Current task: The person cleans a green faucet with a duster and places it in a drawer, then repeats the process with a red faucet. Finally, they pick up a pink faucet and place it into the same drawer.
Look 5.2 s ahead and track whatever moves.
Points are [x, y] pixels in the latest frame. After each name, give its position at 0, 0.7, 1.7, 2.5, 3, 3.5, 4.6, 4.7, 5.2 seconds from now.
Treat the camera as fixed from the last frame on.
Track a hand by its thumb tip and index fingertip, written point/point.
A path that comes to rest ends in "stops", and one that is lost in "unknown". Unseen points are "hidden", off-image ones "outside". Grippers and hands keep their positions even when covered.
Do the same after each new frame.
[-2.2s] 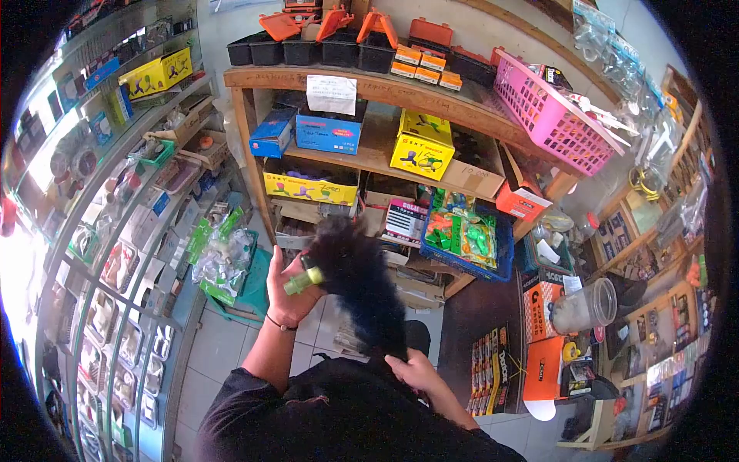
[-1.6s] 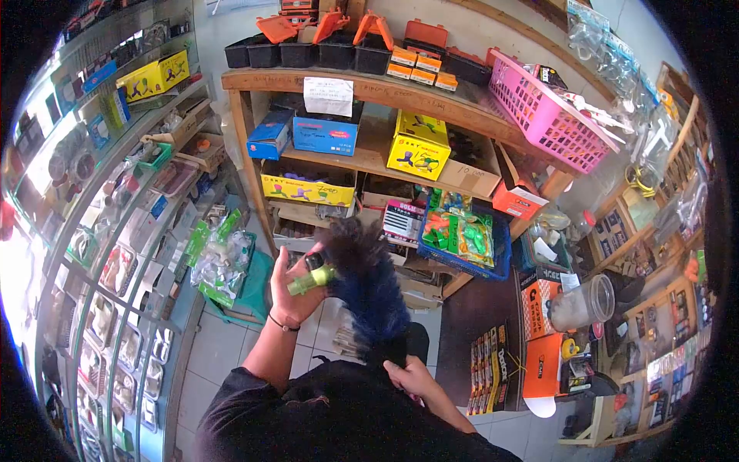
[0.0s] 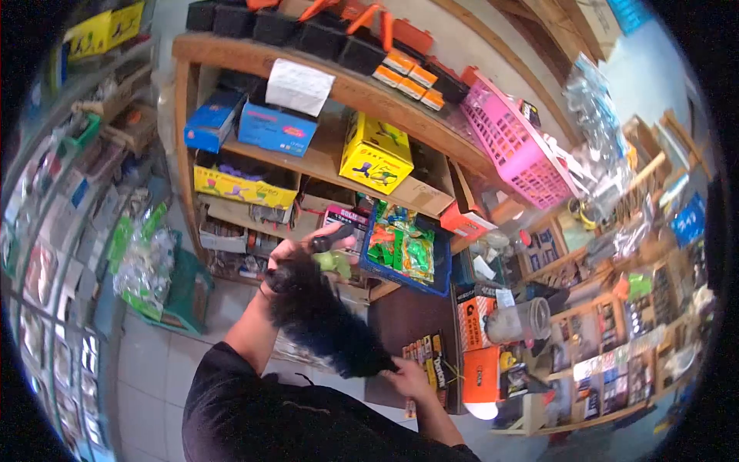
black feather duster: [327, 321] [427, 192] [365, 170] [407, 163] [376, 162] [417, 173] [393, 163] [409, 169] [383, 164]
green faucet with black handle: [329, 255] [436, 129] [458, 129] [454, 130] [452, 130] [435, 127] [429, 127] [429, 127] [454, 139]
left hand: [298, 236]/[337, 226] [453, 118]/[459, 122] [464, 113]/[473, 119] [452, 97]/[462, 109] [459, 119]/[461, 120] [451, 89]/[457, 117] [443, 84]/[461, 120] [433, 80]/[454, 116] [436, 79]/[464, 121]
right hand: [379, 368]/[383, 365] [401, 260]/[400, 270] [398, 231]/[394, 227] [397, 227]/[391, 221] [396, 228]/[391, 226] [393, 234]/[389, 230] [388, 226]/[381, 232] [388, 224]/[381, 228] [387, 229]/[381, 225]

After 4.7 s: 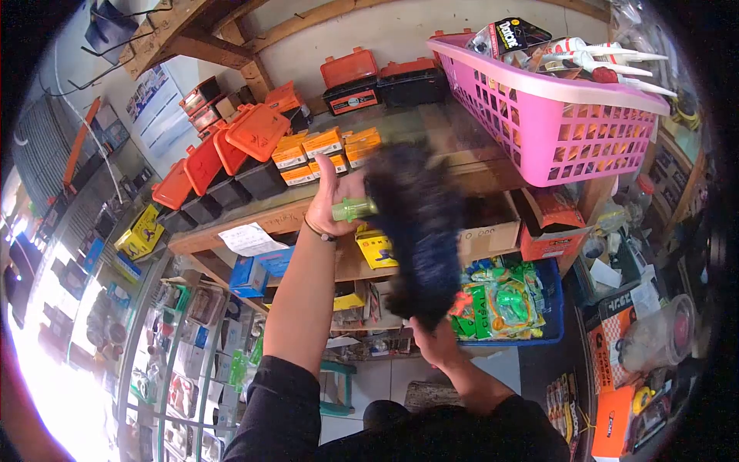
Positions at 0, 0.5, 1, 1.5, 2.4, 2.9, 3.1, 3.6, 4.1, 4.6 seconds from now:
black feather duster: [420, 237] [380, 254] [358, 267] [431, 237] [416, 244] [432, 236] [367, 266] [410, 246] [414, 243] [365, 265]
green faucet with black handle: [359, 208] [401, 196] [383, 201] [370, 204] [349, 211] [365, 206] [399, 200] [360, 212] [354, 213] [399, 200]
left hand: [311, 153]/[393, 155] [305, 155]/[401, 156] [313, 157]/[404, 164] [306, 153]/[398, 159] [308, 151]/[395, 156] [308, 152]/[389, 157] [323, 157]/[403, 166] [315, 154]/[403, 168] [322, 152]/[397, 165] [311, 158]/[410, 170]

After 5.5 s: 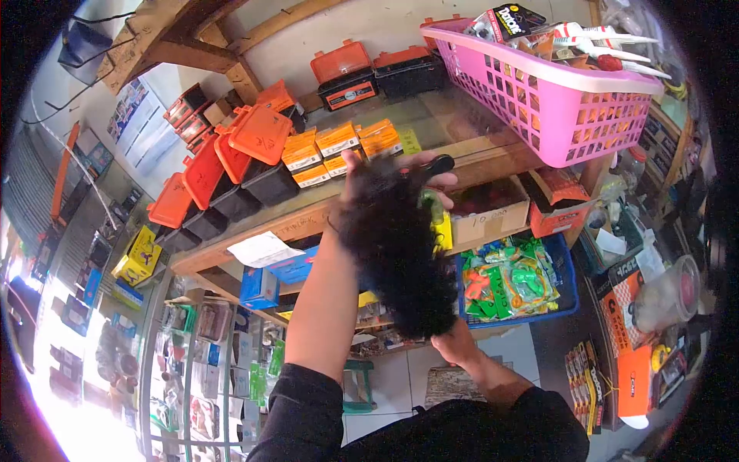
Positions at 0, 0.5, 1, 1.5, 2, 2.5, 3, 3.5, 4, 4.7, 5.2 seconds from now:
black feather duster: [400, 254] [406, 246] [458, 227] [396, 255] [439, 234] [452, 230] [464, 230] [411, 245] [435, 234] [429, 239] [398, 253]
green faucet with black handle: [432, 192] [441, 172] [393, 205] [420, 198] [375, 213] [390, 207] [394, 203] [426, 194] [436, 171] [444, 170] [417, 196]
right hand: [428, 326]/[430, 333] [431, 325]/[431, 328] [433, 321]/[429, 321] [429, 327]/[427, 323] [436, 325]/[434, 328] [437, 327]/[439, 332] [438, 336]/[438, 332] [444, 326]/[444, 333] [444, 328]/[448, 336] [442, 327]/[441, 327] [438, 333]/[439, 334]

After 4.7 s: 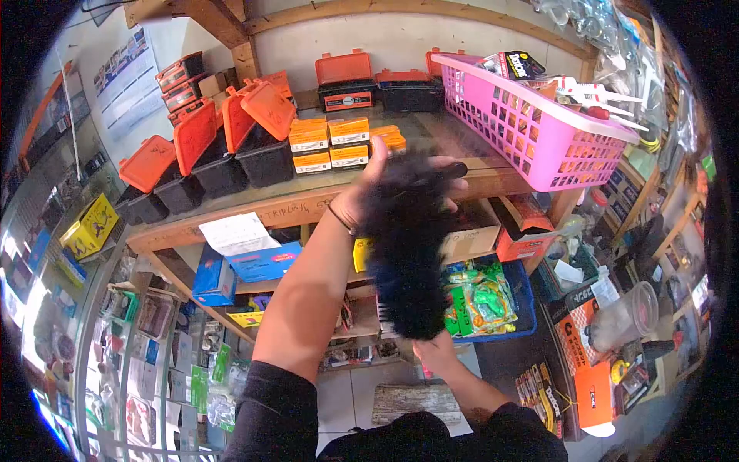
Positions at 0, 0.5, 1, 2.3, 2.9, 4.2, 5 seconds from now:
black feather duster: [408, 249] [376, 259] [418, 252] [431, 248] [401, 261] [434, 247] [449, 247]
green faucet with black handle: [453, 176] [426, 194] [455, 172] [389, 201] [437, 194] [387, 202] [403, 199]
right hand: [414, 337]/[414, 337] [411, 342]/[411, 343] [409, 336]/[412, 346] [406, 335]/[403, 337] [409, 342]/[407, 335] [422, 338]/[422, 337] [429, 335]/[428, 342]

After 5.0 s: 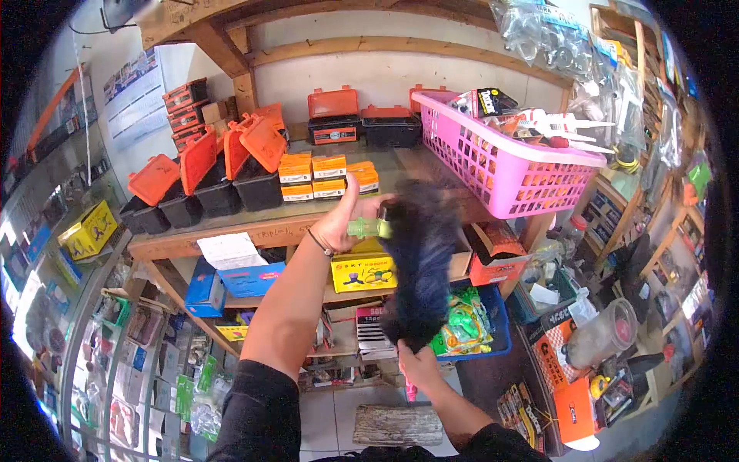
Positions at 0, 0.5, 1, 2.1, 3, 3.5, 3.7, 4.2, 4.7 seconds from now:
black feather duster: [419, 270] [395, 273] [377, 280] [397, 281] [348, 285] [376, 270] [400, 262] [374, 263] [361, 265]
green faucet with black handle: [372, 226] [391, 215] [411, 202] [372, 224] [397, 220] [371, 224] [361, 226] [388, 216] [416, 206]
left hand: [349, 168]/[406, 195] [347, 169]/[410, 204] [346, 171]/[410, 193] [346, 168]/[407, 192] [348, 172]/[413, 203] [341, 170]/[409, 196] [329, 171]/[396, 193] [328, 169]/[384, 189] [340, 170]/[416, 197]
right hand: [399, 350]/[399, 356] [412, 351]/[411, 352] [406, 354]/[408, 361] [401, 356]/[400, 353] [395, 353]/[395, 349] [390, 346]/[391, 343] stops

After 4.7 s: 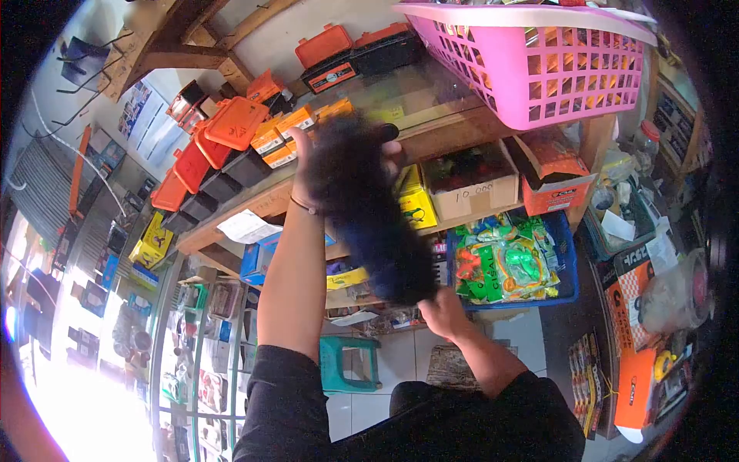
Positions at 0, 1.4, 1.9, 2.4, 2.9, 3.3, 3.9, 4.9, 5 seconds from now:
black feather duster: [372, 213] [391, 220] [365, 228] [329, 273] [347, 239] [398, 207] [436, 204] [397, 208] [390, 210]
green faucet with black handle: [386, 139] [319, 185] [387, 147] [361, 173] [376, 166] [333, 182] [362, 171] [331, 183] [333, 182]
left hand: [282, 130]/[377, 129] [286, 126]/[381, 127] [290, 127]/[389, 129] [294, 127]/[389, 133] [295, 129]/[389, 138] [286, 130]/[366, 128] [294, 125]/[386, 130] [288, 128]/[372, 130] [295, 129]/[371, 135]
right hand: [415, 297]/[414, 294] [404, 316]/[401, 306] [403, 311]/[400, 297] [402, 318]/[401, 308] [402, 316]/[400, 304] [408, 302]/[407, 298] [413, 293]/[410, 300] [399, 306]/[397, 302] [399, 305]/[398, 303]

